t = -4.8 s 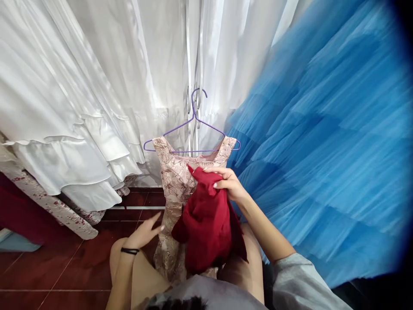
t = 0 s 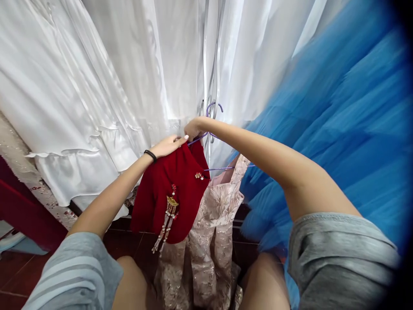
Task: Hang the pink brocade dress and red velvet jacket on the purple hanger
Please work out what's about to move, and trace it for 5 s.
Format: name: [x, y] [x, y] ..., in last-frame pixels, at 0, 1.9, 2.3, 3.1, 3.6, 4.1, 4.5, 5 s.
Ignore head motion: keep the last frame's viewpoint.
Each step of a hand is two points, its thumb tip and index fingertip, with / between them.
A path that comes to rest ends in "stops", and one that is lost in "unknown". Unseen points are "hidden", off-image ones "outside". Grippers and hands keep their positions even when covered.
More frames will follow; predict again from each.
red velvet jacket: [171, 191] [196, 171] [194, 178] [198, 182] [204, 181] [202, 185] [204, 181] [207, 182]
left hand: [191, 142]/[186, 144] [183, 148]/[173, 152] [188, 150]/[177, 156] [188, 150]/[177, 148] [221, 164]/[217, 168] [213, 156]/[205, 160] [210, 187]/[204, 183] [196, 174]/[199, 175]
right hand: [190, 146]/[191, 146] [263, 145]/[260, 144] [272, 160]/[266, 161] [210, 174]/[213, 163] [242, 219]/[247, 209] unknown

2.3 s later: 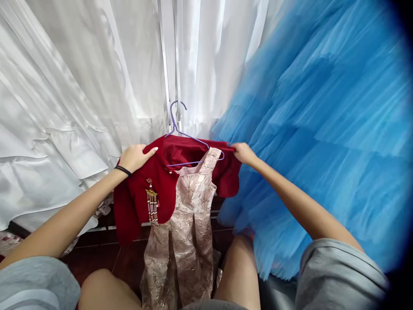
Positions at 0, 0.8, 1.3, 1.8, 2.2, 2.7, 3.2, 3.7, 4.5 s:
red velvet jacket: [169, 177] [173, 180] [179, 178] [176, 182] [179, 178] stops
left hand: [156, 148]/[146, 155] [156, 148]/[145, 147] [190, 159]/[186, 163] [181, 152]/[173, 157] [180, 183]/[174, 179] [166, 171]/[170, 172] [157, 149]/[157, 148] [175, 157]/[173, 148] [171, 165]/[171, 167]
right hand: [234, 152]/[229, 153] [179, 170]/[182, 159] [214, 207]/[218, 198] unknown

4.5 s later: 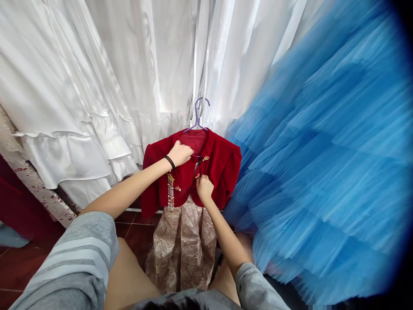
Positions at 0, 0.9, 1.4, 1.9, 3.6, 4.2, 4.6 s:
red velvet jacket: [192, 170] [190, 169] [190, 170] [189, 170] hidden hidden [256, 254]
pink brocade dress: [184, 234] [184, 234] [184, 234] [184, 234] hidden [185, 214] [186, 215]
left hand: [188, 156]/[188, 158] [179, 169]/[178, 167] [177, 164]/[174, 160] [155, 235]/[154, 228] unknown
right hand: [201, 178]/[199, 180] [202, 206]/[201, 202] [208, 211]/[210, 214] [200, 231]/[199, 233] unknown

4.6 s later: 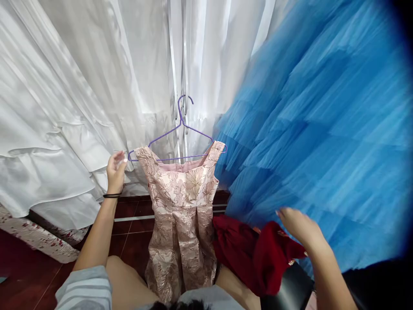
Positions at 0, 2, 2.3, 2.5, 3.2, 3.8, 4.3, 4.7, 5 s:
pink brocade dress: [183, 220] hidden hidden [184, 254] [178, 256] [177, 223] [189, 216] [185, 218] [182, 216]

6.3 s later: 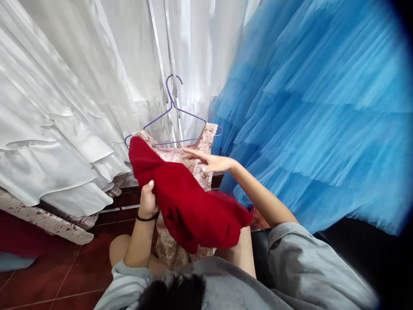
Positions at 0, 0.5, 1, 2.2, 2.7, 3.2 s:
red velvet jacket: [187, 202] [150, 196] [129, 161] [145, 205] [86, 198] [93, 150]
left hand: [155, 176]/[163, 172] [73, 178]/[87, 173] unknown
right hand: [197, 180]/[180, 163] [186, 164]/[194, 170] [132, 57]/[139, 76] [186, 179]/[183, 163] [100, 134]/[87, 133] [107, 107]/[103, 107]

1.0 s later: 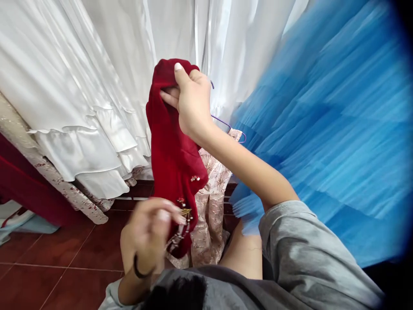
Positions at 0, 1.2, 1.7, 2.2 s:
red velvet jacket: [173, 155] [174, 199] [120, 183] [130, 142]
right hand: [182, 63]/[187, 80] [204, 181]/[202, 165] [135, 128]/[124, 126] [141, 104]/[137, 104]

